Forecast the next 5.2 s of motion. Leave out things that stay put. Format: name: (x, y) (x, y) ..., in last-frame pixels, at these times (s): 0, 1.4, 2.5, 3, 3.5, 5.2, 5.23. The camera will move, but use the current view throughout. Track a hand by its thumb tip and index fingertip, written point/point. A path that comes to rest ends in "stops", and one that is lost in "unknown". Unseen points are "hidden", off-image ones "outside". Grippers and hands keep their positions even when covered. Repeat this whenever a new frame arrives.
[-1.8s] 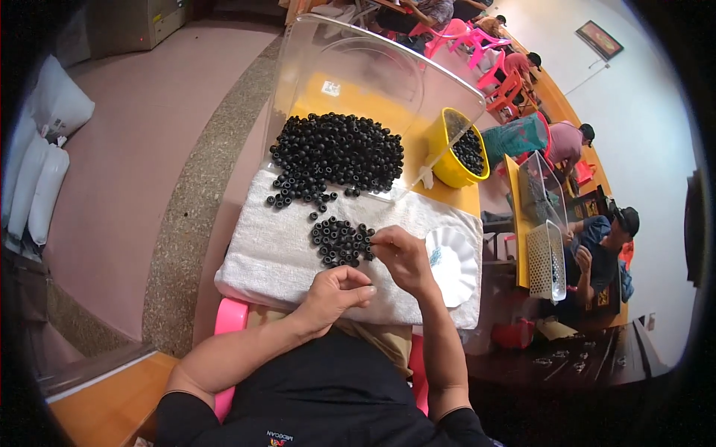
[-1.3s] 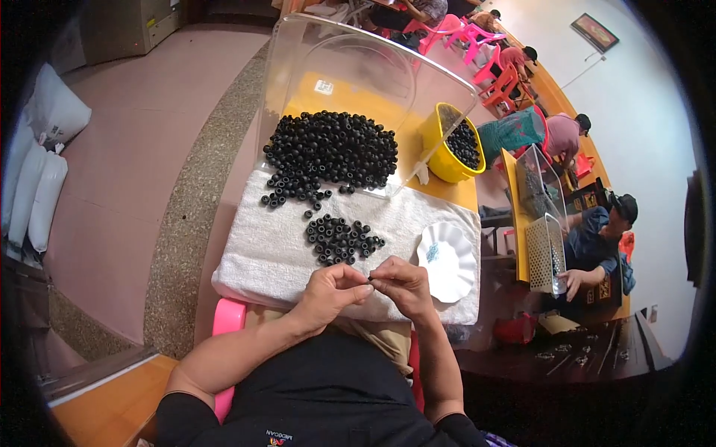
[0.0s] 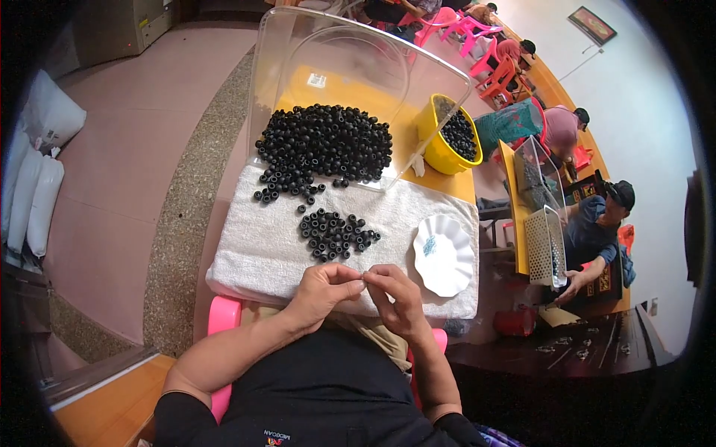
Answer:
small black bead: (362, 277) (407, 245) hidden hidden hidden hidden hidden
right hand: (369, 289)/(366, 276) (404, 256)/(408, 247) (357, 205)/(357, 194) (345, 199)/(350, 191) (355, 207)/(361, 197) (363, 287)/(370, 275) (364, 287)/(370, 276)

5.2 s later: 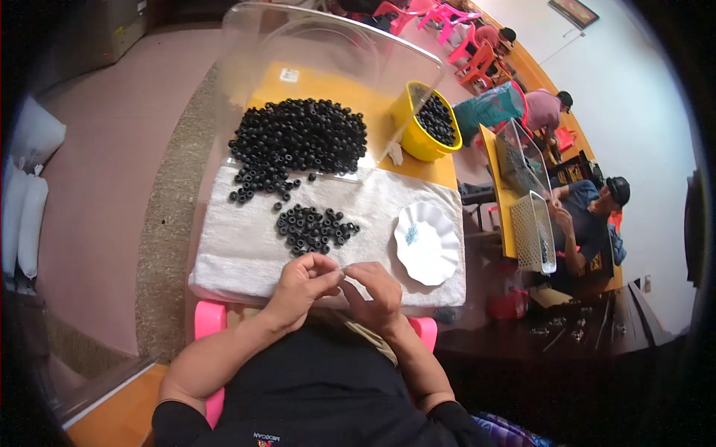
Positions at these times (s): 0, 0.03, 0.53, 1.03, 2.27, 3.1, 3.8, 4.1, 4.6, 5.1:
left hand: (338, 275)/(336, 269) (338, 275)/(335, 269) (343, 281)/(338, 275) (344, 283)/(339, 276) (350, 289)/(347, 282) stops
right hand: (345, 281)/(350, 269) (346, 281)/(350, 270) (424, 248)/(424, 239) (421, 245)/(419, 243) (361, 288)/(356, 289) (356, 288)/(352, 286) (361, 235)/(356, 218) (357, 233)/(353, 218) (358, 228)/(350, 218) (321, 189)/(314, 182)

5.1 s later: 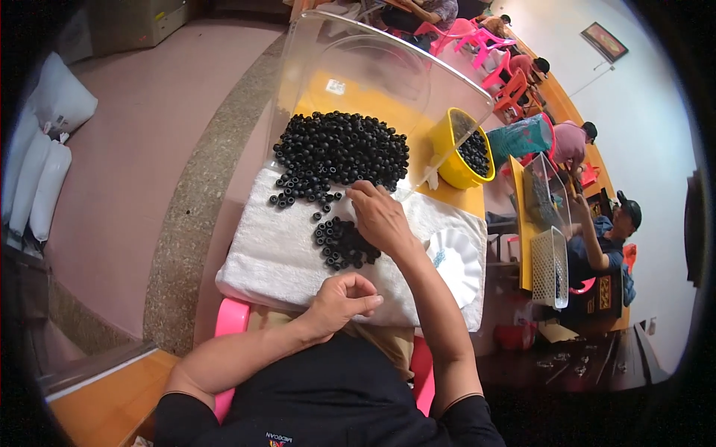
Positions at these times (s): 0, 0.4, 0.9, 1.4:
small black bead: (350, 198) (347, 204) (344, 211) (331, 212)
right hand: (360, 204)/(353, 196) (341, 205)/(337, 196) (350, 214)/(348, 206) (344, 209)/(338, 204)

